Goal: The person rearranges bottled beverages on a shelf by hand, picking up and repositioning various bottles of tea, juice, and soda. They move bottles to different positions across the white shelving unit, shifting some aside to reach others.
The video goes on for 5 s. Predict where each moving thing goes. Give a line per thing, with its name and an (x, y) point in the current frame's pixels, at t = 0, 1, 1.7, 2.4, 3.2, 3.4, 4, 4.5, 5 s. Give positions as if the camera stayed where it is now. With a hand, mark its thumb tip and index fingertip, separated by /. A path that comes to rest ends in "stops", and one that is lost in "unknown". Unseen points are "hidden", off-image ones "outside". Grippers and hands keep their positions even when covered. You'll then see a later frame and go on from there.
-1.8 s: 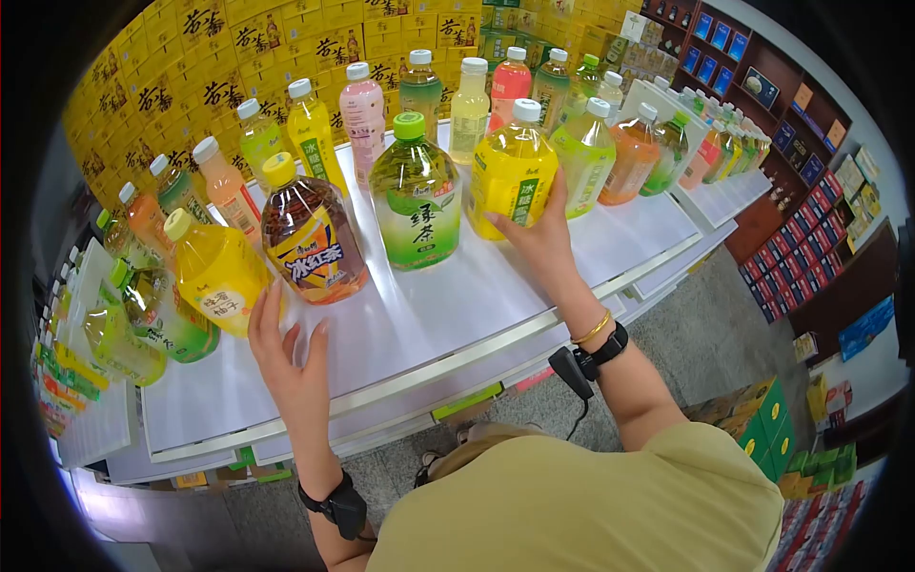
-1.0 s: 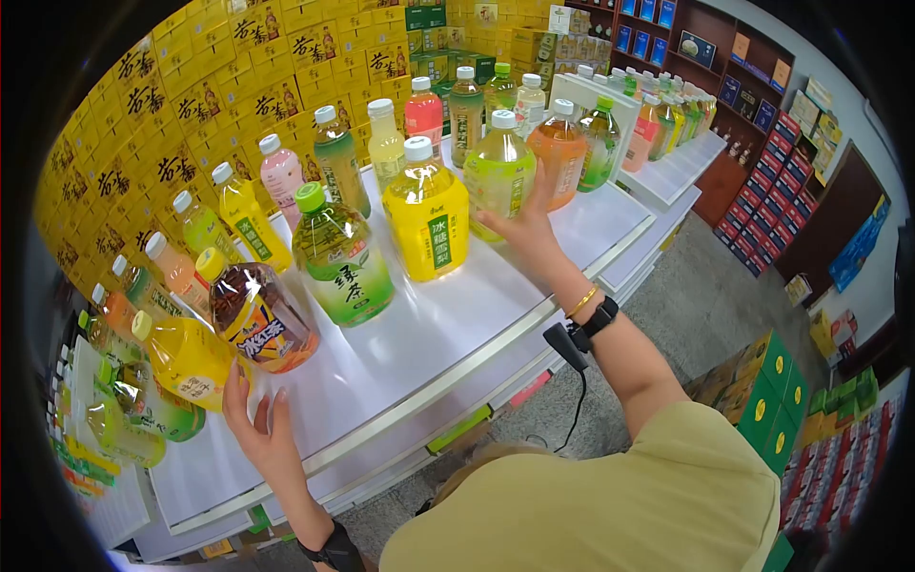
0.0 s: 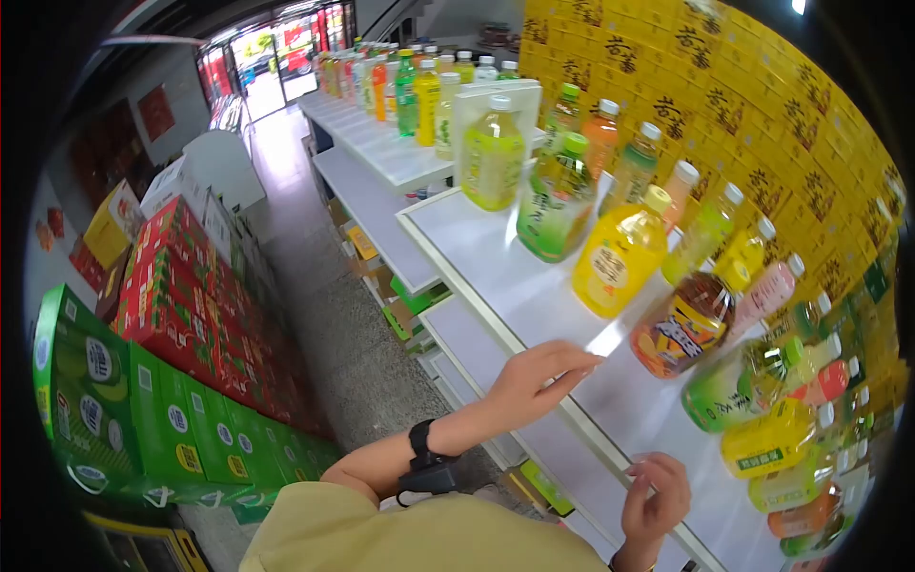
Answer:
left hand: (580, 373)/(599, 359) (281, 211)/(284, 200) (340, 110)/(345, 97) (402, 101)/(411, 67) (409, 113)/(418, 86) (411, 113)/(418, 85) (374, 92)/(368, 74) (388, 113)/(382, 83) (364, 102)/(354, 82)
right hand: (654, 473)/(654, 463) (309, 227)/(308, 221) (381, 99)/(382, 86) (440, 84)/(467, 77) (415, 85)/(448, 72) (414, 87)/(446, 76) (369, 102)/(396, 80) (395, 111)/(417, 93) (343, 129)/(348, 118)

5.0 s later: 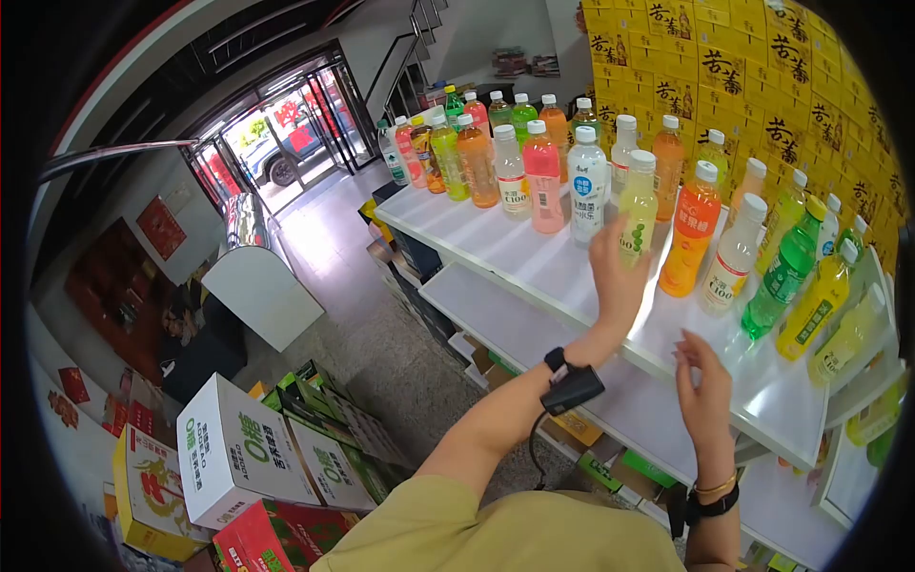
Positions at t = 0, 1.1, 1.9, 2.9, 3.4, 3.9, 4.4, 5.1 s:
left hand: (643, 257)/(618, 210) (603, 240)/(569, 193) (568, 214)/(524, 175) (524, 184)/(495, 156) (528, 199)/(504, 159) (464, 185)/(444, 162) (491, 185)/(479, 163) (422, 160)/(408, 145)
right hand: (683, 360)/(687, 334) (680, 360)/(681, 344) (677, 357)/(678, 342) (677, 350)/(678, 336) (679, 347)/(681, 333) (611, 314)/(610, 301) (556, 276)/(561, 262) (573, 272)/(577, 263)

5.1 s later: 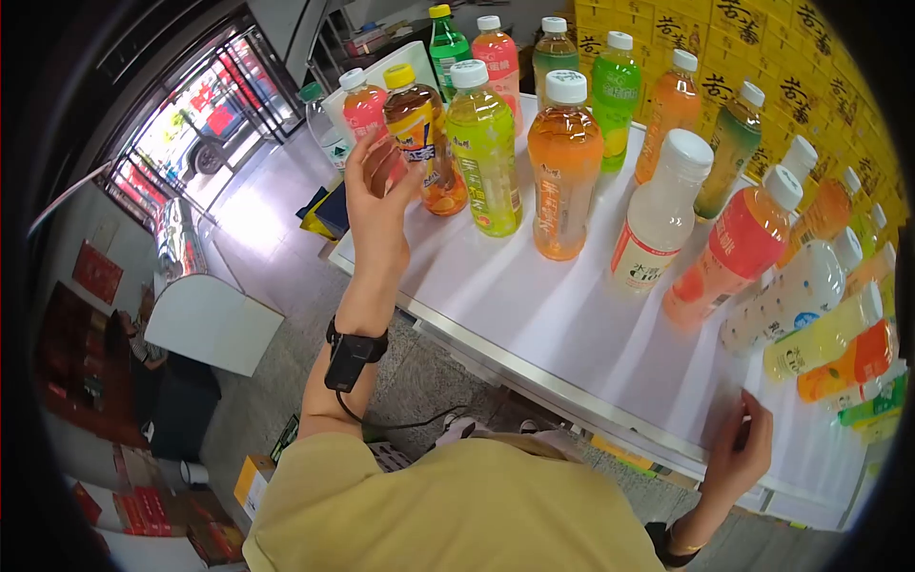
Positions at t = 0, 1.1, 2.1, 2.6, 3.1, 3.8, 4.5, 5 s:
left hand: (423, 169)/(380, 133) (309, 306)/(309, 291) (139, 191)/(124, 178) (140, 184)/(131, 179) (156, 151)/(151, 148) (259, 78)/(255, 77) (347, 27)/(350, 24) (433, 8)/outside
right hand: (739, 411)/(744, 396) (338, 359)/(331, 348) (255, 268)/(258, 263) (249, 244)/(259, 240) (253, 214)/(262, 214) (315, 146)/(320, 148) (379, 108)/(388, 113) (473, 90)/(484, 95)

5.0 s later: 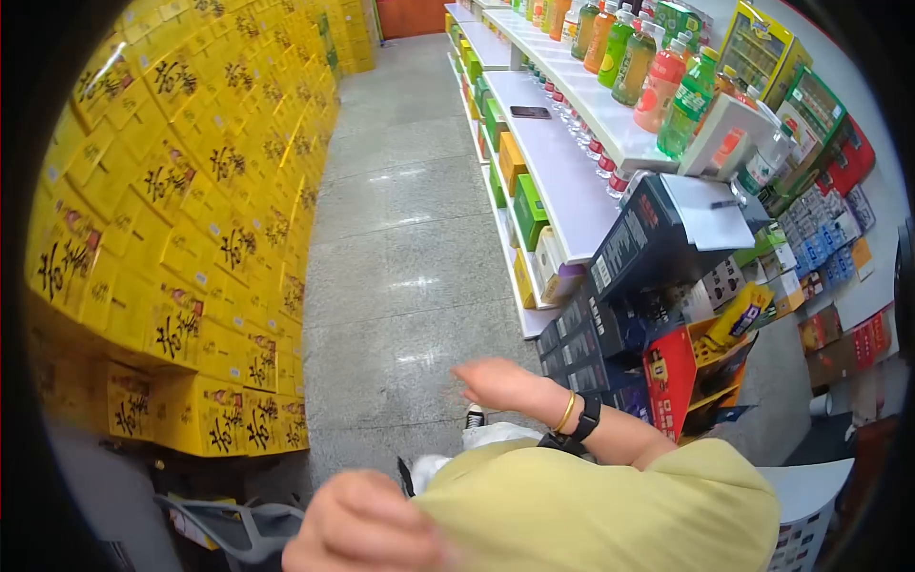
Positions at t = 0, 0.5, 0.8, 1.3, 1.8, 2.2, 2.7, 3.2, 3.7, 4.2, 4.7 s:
green soda bottle with yellow cap: (688, 104) (688, 104) (688, 104) (688, 104) (688, 104) (688, 104) (688, 104) (688, 104) (688, 104) (688, 104) (679, 85)
left hand: outside (350, 165)/(342, 157) (385, 85)/(385, 80) (445, 28)/(447, 27) (485, 12)/(488, 9) (478, 3)/(482, 2) (499, 3)/(502, 2) (519, 27)/(524, 24) (524, 25)/(523, 25) stops
right hand: (465, 406)/(458, 383) (483, 291)/(485, 280) (471, 181)/(477, 173) (534, 41)/(533, 36) (545, 51)/(547, 49) (538, 46)/(543, 47) (544, 46)/(550, 47) (555, 41)/(569, 38) (619, 78)/(642, 72) (619, 93)/(643, 100) (644, 109)/(656, 107)

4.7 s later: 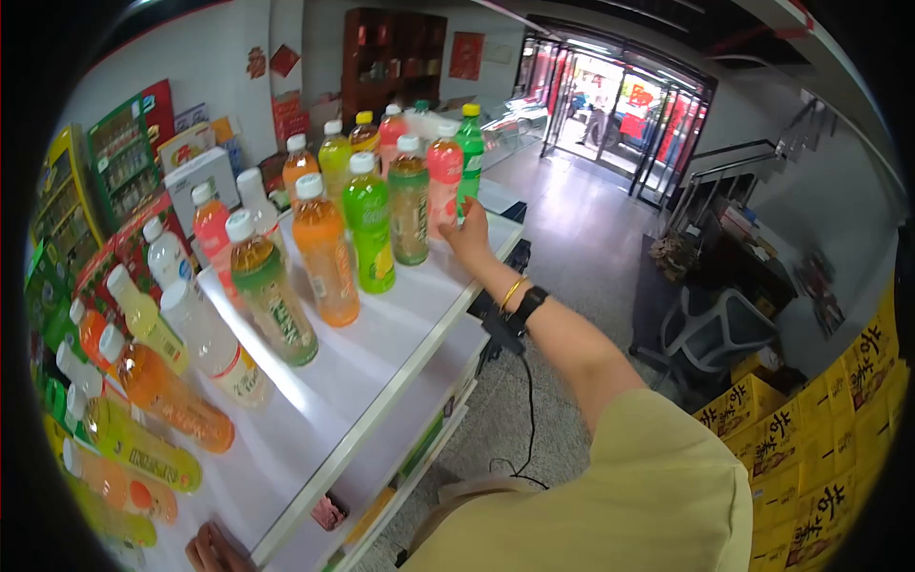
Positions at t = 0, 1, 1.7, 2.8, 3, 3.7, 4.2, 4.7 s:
right hand: (442, 221)/(461, 200) (455, 203)/(469, 187) (428, 214)/(442, 191) (410, 240)/(416, 201) (403, 257)/(421, 204) (360, 273)/(377, 223) (347, 293)/(359, 244) (323, 306)/(334, 262)

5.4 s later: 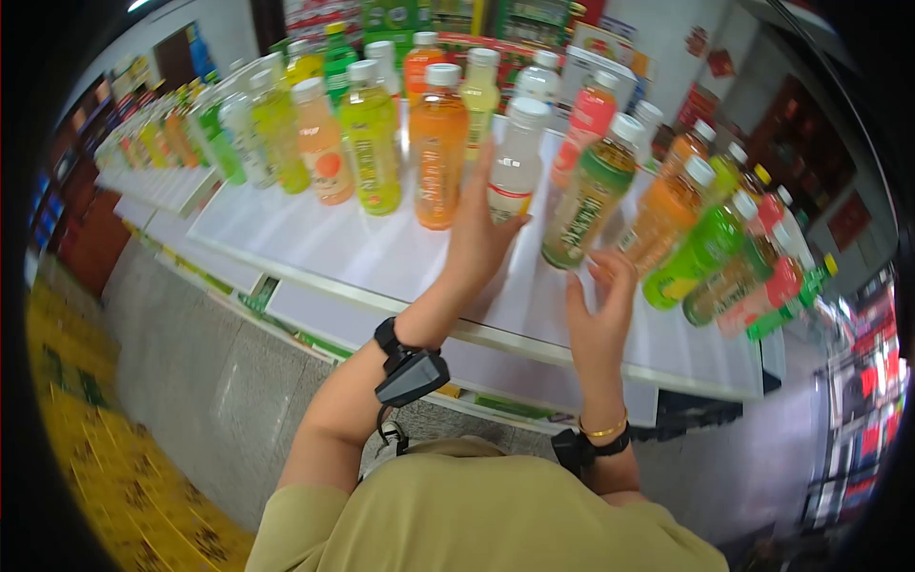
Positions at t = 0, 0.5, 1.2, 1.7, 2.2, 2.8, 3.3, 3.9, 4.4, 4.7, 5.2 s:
left hand: (528, 222)/(489, 138) (450, 194)/(385, 137) (381, 179)/(316, 134) (380, 184)/(331, 127) (353, 172)/(309, 127) (83, 430)/(79, 423) (72, 337)/(72, 347) (191, 151)/(192, 129) (199, 149)/(211, 125) (164, 169)/(162, 143) (168, 146)/(177, 120)
right hand: (570, 280)/(596, 254) (558, 294)/(567, 287) (535, 304)/(537, 297) (433, 298)/(434, 293) (430, 305)/(433, 300) (260, 310)/(269, 312) (150, 302)/(151, 288) (169, 210)/(164, 197) (174, 202)/(170, 190) (178, 172)/(184, 147) (199, 155)/(217, 128)

